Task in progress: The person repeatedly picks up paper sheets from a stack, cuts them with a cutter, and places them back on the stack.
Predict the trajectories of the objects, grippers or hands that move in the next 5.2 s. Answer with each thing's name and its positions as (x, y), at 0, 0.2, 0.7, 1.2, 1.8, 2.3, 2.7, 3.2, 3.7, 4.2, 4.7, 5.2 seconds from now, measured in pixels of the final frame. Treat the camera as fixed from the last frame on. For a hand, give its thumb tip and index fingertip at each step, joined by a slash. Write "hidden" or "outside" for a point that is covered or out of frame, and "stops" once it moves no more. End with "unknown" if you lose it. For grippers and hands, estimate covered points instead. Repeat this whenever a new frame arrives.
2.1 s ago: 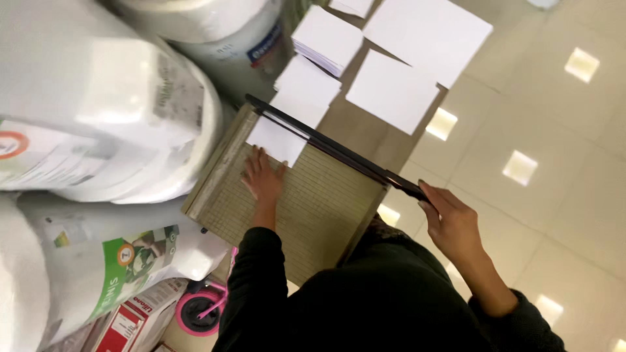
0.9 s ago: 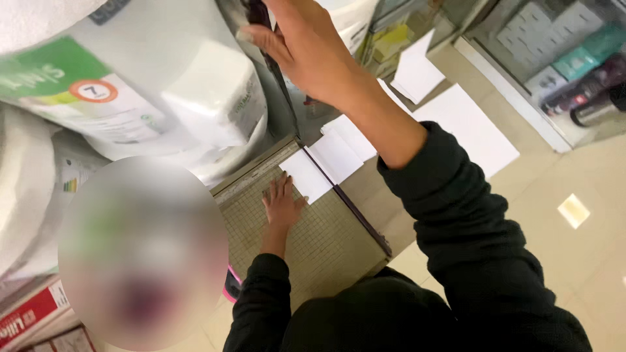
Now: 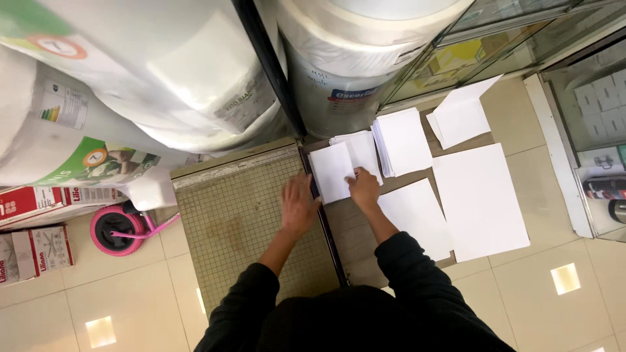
small bunch of white paper sheets: (332, 173) (332, 173) (343, 166) (354, 156) stops
small bunch of white paper sheets: (419, 217) (419, 217) (419, 217) (419, 217) (419, 217) (419, 217) (410, 218) (407, 221) (414, 222) stops
left hand: (319, 198)/(312, 174) (344, 206)/(342, 185) (351, 201)/(329, 178) (361, 166)/(334, 157) (364, 177)/(342, 158) (407, 240)/(408, 226) (416, 237)/(411, 229) (413, 238)/(406, 231) (431, 240)/(413, 243) stops
right hand: (348, 179)/(351, 175) (347, 181)/(357, 175) (356, 174)/(363, 171) (359, 172)/(377, 155) (372, 186)/(378, 173) (425, 225)/(445, 213) (429, 224)/(447, 211) (429, 229)/(445, 220) (416, 253)/(420, 240) (453, 248)/(444, 237) (441, 249)/(445, 238) (440, 251)/(439, 250)

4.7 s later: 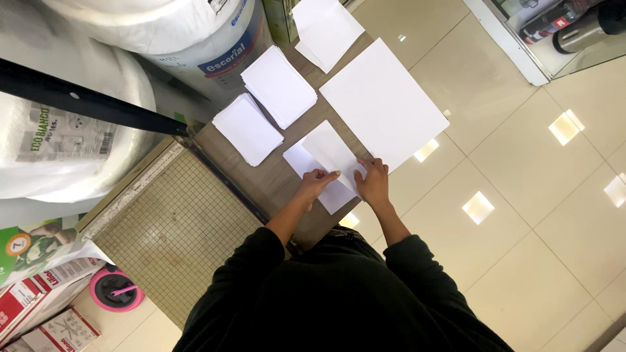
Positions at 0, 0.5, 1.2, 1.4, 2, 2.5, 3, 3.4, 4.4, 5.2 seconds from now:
small bunch of white paper sheets: (331, 159) (327, 160) (294, 182) (230, 200) (162, 271) (169, 292) (178, 275) (179, 247) (179, 174) (163, 178)
left hand: (341, 174)/(329, 180) (342, 173)/(330, 178) (263, 174)/(230, 165) (227, 202)/(207, 186) (162, 269)/(156, 259) (170, 279)/(166, 272) (188, 270)/(189, 262) (187, 252)/(190, 251) (185, 207)/(163, 188) (178, 211)/(156, 191)
right hand: (357, 173)/(360, 161) (346, 178)/(347, 176) (339, 167)/(332, 154) (284, 185)/(280, 160) (210, 228)/(207, 221) (204, 251)/(201, 234) (231, 250)/(234, 228) (248, 198)/(251, 185) (226, 132)/(216, 122) (172, 102)/(167, 88)

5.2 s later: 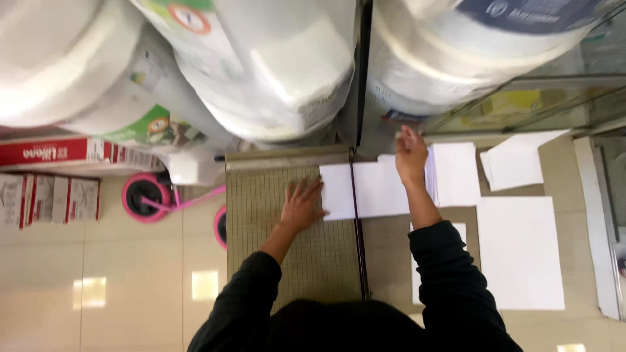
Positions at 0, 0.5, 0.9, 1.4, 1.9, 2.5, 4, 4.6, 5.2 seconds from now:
black paper cutter blade arm: (364, 54) (353, 28) (379, 155) (374, 301) (369, 260) (389, 203) (332, 71) stops
small bunch of white paper sheets: (364, 190) (359, 192) (361, 197) (361, 207) (359, 209) (347, 206) (381, 194) (402, 188) (398, 184)
left hand: (328, 212)/(323, 184) (325, 213)/(320, 182) (327, 216)/(324, 188) (330, 224)/(326, 197) (332, 226)/(325, 196) (330, 222)/(326, 192) (384, 218)/(374, 197) (393, 186)/(375, 180) (380, 177)/(374, 178)
right hand: (400, 137)/(404, 125) (333, 0)/outside (345, 158)/(387, 133) outside outside (366, 253)/(390, 267) (390, 201)/(396, 201) (404, 202)/(424, 189) (398, 197)/(417, 184)

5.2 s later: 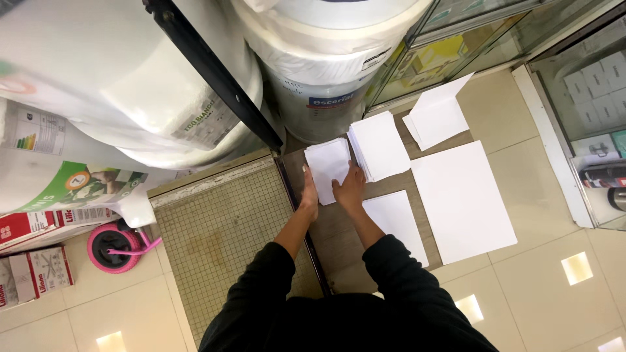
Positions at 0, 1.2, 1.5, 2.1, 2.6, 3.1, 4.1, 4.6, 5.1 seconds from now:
small bunch of white paper sheets: (395, 225) (395, 225) (395, 225) (395, 225) (395, 238) (404, 238) stops
left hand: (306, 167)/(307, 168) (398, 255)/(392, 246) (402, 252)/(395, 245) (404, 254)/(393, 248) (409, 258)/(394, 248) (407, 257)/(395, 249) (410, 266)/(393, 251) stops
right hand: (334, 180)/(349, 162) (414, 259)/(430, 250) (411, 259)/(423, 252) (412, 266)/(420, 258) (419, 269)/(424, 263) (407, 271)/(418, 253) (407, 257)/(408, 240) stops

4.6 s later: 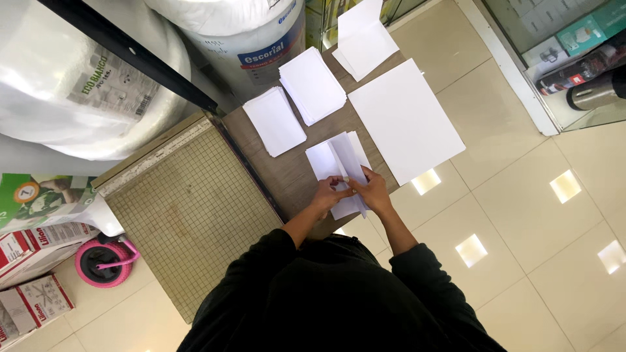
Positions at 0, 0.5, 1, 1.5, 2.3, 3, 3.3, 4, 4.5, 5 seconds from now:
small bunch of white paper sheets: (347, 169) (348, 170) (349, 165) (333, 171) (195, 238) (210, 176) (224, 157) (232, 147) stops
left hand: (358, 188)/(343, 181) (358, 189)/(344, 181) (356, 186)/(343, 180) (331, 180)/(308, 158) (156, 264)/(151, 260) (177, 200)/(170, 193) (192, 186)/(187, 176) (197, 177)/(192, 163) (196, 172)/(188, 160) (199, 178)/(186, 158)
right hand: (345, 179)/(350, 165) (348, 178)/(351, 166) (350, 186)/(353, 164) (361, 185)/(361, 171) (266, 186)/(266, 178) (247, 167)/(245, 154) (261, 148)/(255, 130) (268, 135)/(266, 121) stops

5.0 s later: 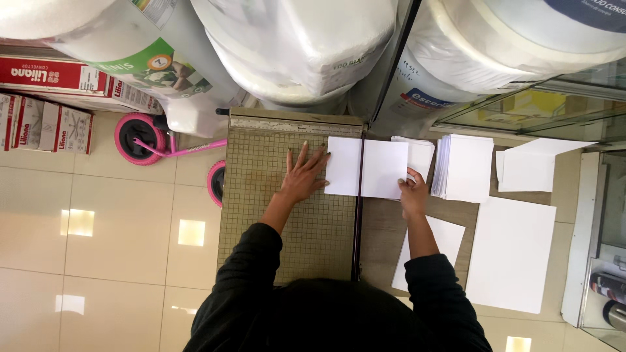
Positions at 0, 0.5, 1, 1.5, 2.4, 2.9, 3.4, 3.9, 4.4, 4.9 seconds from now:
black paper cutter blade arm: (403, 44) (403, 44) (403, 44) (398, 73) (363, 247) (366, 253) (419, 141) (390, 39) stops
small bunch of white paper sheets: (367, 168) (367, 168) (365, 169) (363, 171) (362, 180) (359, 179) (355, 178) (363, 173) (379, 173) (404, 175)
left hand: (329, 181)/(329, 155) (330, 189)/(330, 156) (326, 189)/(325, 154) (327, 191)/(326, 156) (331, 202)/(329, 166) (328, 198)/(327, 165) (327, 195)/(327, 162) (334, 195)/(333, 160) (384, 196)/(377, 169) (401, 191)/(381, 170)
right hand: (400, 181)/(408, 168) (401, 181)/(409, 168) (410, 53)/(422, 33) (406, 30)/(424, 42) (353, 351)/(367, 343) outside/(368, 349) (404, 159)/(424, 125) (384, 160)/(393, 152) (391, 185)/(399, 185) (410, 187)/(417, 186)

